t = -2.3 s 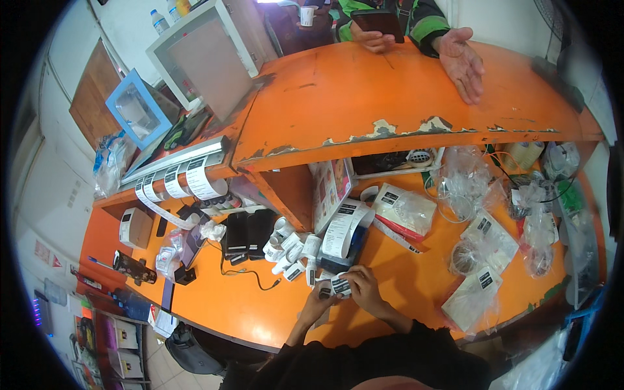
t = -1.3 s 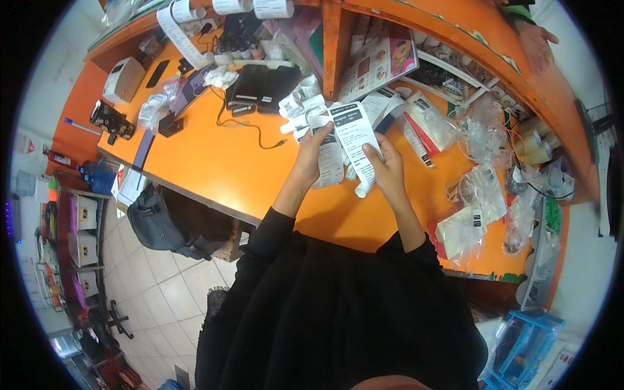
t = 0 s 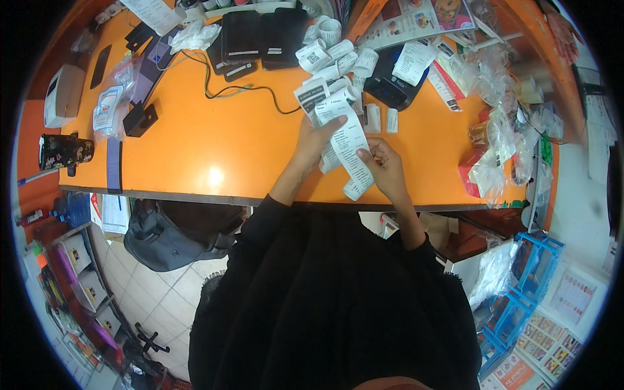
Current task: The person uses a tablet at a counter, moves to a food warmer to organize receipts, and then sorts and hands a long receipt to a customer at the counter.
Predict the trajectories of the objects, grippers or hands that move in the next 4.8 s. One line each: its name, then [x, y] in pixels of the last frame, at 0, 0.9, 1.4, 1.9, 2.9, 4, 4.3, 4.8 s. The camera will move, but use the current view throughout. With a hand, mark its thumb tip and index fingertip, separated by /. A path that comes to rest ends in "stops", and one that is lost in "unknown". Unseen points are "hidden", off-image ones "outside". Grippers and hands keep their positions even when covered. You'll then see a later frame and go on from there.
bunch of printed receipts: [320, 112] [311, 154] [336, 110] [339, 124] [339, 129] [314, 121] [278, 130] [297, 91]
curled receipt with black header: [372, 118] [378, 119] [373, 128] [377, 105] [550, 38] hidden hidden hidden
left hand: [345, 120]/[338, 103] [321, 146]/[326, 142] [370, 131]/[364, 97] [367, 130]/[353, 95] [348, 120]/[351, 115] [305, 99]/[309, 88] [276, 118]/[276, 104] [323, 102]/[315, 89]
right hand: [360, 154]/[360, 148] [377, 117]/[376, 103] [385, 115]/[382, 78] [400, 85]/[412, 52] [557, 43]/[569, 49] [364, 150]/[361, 146] [344, 94]/[348, 77] [330, 88]/[332, 82]

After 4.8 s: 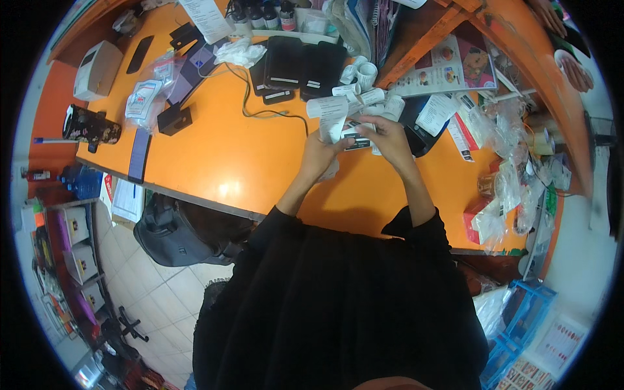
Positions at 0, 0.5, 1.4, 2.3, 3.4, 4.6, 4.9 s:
bunch of printed receipts: [330, 127] [312, 137] [304, 152] [341, 157] [348, 162] [341, 137] [332, 121]
receipt with black header and QR code: [357, 138] [347, 123] [553, 35] outside hidden hidden hidden
left hand: [351, 141]/[346, 128] [338, 123]/[335, 120] [301, 137]/[312, 125] [341, 143]/[342, 132] [336, 143]/[345, 135] [330, 104]/[331, 91] [310, 92]/[310, 80]
right hand: [359, 130]/[362, 123] [352, 131]/[369, 101] unknown

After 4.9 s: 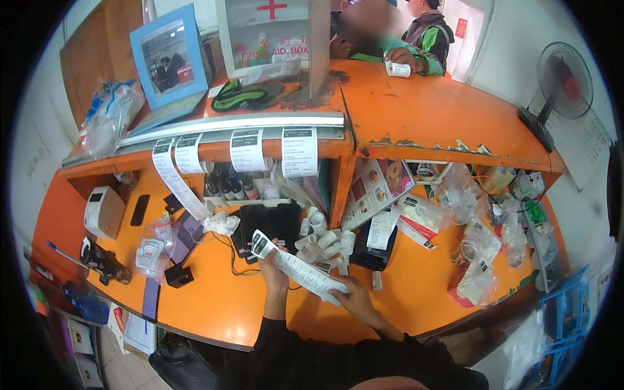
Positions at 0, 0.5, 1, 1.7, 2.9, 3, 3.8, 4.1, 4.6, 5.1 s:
bunch of printed receipts: [297, 269] [296, 270] [297, 278] [296, 275] [327, 281] [329, 281] [331, 275] [332, 266] [336, 266] [338, 263]
receipt with black header and QR code: [398, 68] [398, 68] [398, 68] [398, 68] [398, 68] [398, 68] [448, 77] [452, 76] stops
tightly rolled receipt: [376, 281] [376, 281] [376, 281] [376, 281] [372, 289] [371, 291] [348, 286] [347, 278] [350, 275] [351, 273]
left hand: [275, 251]/[274, 241] [273, 252]/[266, 243] [268, 258]/[262, 248] [273, 257]/[272, 237] [333, 278]/[334, 279] [340, 280]/[340, 280] [348, 280]/[344, 278] [348, 277]/[345, 277] [351, 275]/[347, 277] [352, 273]/[349, 273]
right hand: [332, 292]/[335, 279] [330, 290]/[332, 279] [332, 297]/[333, 298] [344, 300]/[339, 297] [369, 297]/[364, 283] [369, 297]/[364, 283] [463, 56]/[470, 55] [470, 74]/[474, 64] [462, 70]/[466, 61] [462, 73]/[469, 65]

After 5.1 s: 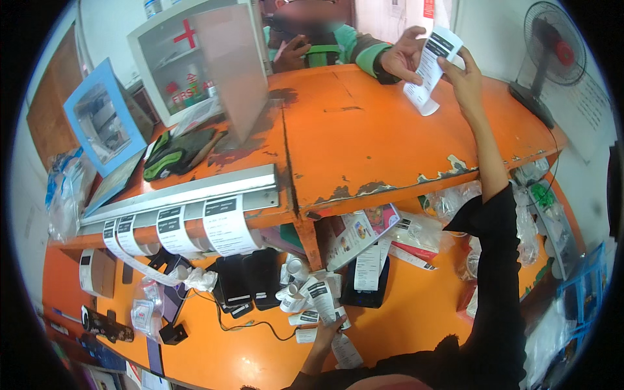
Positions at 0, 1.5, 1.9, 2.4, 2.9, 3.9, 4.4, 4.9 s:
bunch of printed receipts: [327, 307] [319, 326] [323, 341] [308, 330] [284, 341] [287, 345] [291, 361] [268, 366]
receipt with black header and QR code: [431, 68] [427, 86] [427, 86] hidden hidden hidden hidden hidden
tightly rolled receipt: [342, 318] [344, 347] [355, 356] [349, 348] [319, 354] [296, 342] [295, 368] hidden
left hand: [344, 316]/[341, 316] [334, 331]/[335, 322] [339, 353]/[345, 341] [344, 353]/[334, 341] [320, 358]/[307, 346] [287, 350]/[305, 341] [291, 360]/[296, 345] [264, 352]/[267, 345]
right hand: [440, 58]/[448, 46] [353, 349]/[345, 332] [365, 362]/[364, 354] [360, 345]/[359, 337] [331, 355]/[330, 338] [291, 342]/[297, 334] [307, 365]/[304, 359] [309, 330]/[307, 317]

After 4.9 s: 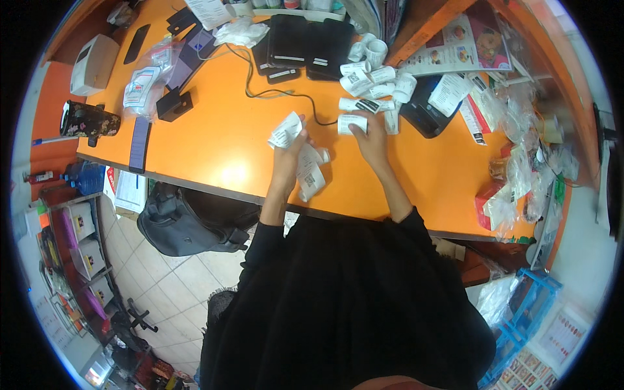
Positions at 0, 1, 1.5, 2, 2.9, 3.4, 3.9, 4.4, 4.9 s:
bunch of printed receipts: [297, 151] [341, 188] [311, 185] [275, 153] [324, 147] [266, 131] [209, 140] [149, 149] [125, 139]
loosely rolled receipt: [352, 125] [340, 173] [347, 180] [275, 153] hidden hidden hidden hidden hidden
very long receipt strip: [364, 104] [364, 104] [364, 104] [364, 104] [353, 119] [346, 163] [321, 173] [298, 157] [288, 151]
left hand: [304, 129]/[306, 123] [344, 173]/[351, 161] [303, 167]/[325, 161] [257, 136]/[267, 121] [353, 150]/[344, 129] [317, 132]/[277, 99] [260, 122]/[218, 99] [194, 117]/[145, 101] [151, 105]/[115, 102]
right hand: [352, 127]/[358, 109] [347, 188]/[354, 176] [355, 191]/[354, 181] [351, 197]/[355, 190] [379, 158]/[391, 136] [372, 214]/[371, 208] [380, 242]/[379, 235] [395, 235]/[401, 228] [403, 234]/[409, 227]

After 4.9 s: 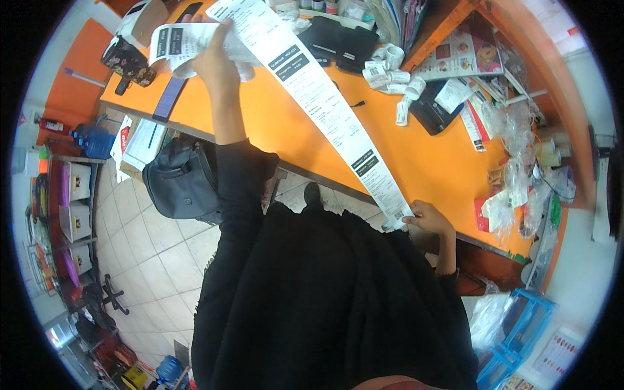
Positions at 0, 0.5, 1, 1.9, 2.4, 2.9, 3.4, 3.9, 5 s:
bunch of printed receipts: [190, 47] [190, 45] [350, 68] [388, 89] [370, 62] [352, 115] [442, 130] [428, 144] [431, 141]
very long receipt strip: [317, 102] [318, 105] [385, 154] [379, 138] [389, 118] [414, 146] [467, 140] [462, 165] [440, 172]
left hand: [228, 25]/[192, 19] [216, 24]/[193, 20] [370, 110]/[378, 96] [396, 120]/[399, 104] [391, 94]/[393, 73] [361, 139]/[375, 124] [451, 167]/[460, 147] [435, 169]/[440, 153] [434, 174]/[437, 153]
right hand: [405, 220]/[410, 216] [414, 216]/[411, 210] [408, 190]/[408, 181] [410, 142]/[414, 140] [403, 105]/[403, 102] [486, 129]/[488, 125] [490, 121]/[484, 111] [518, 162]/[520, 158] [458, 177]/[450, 154]

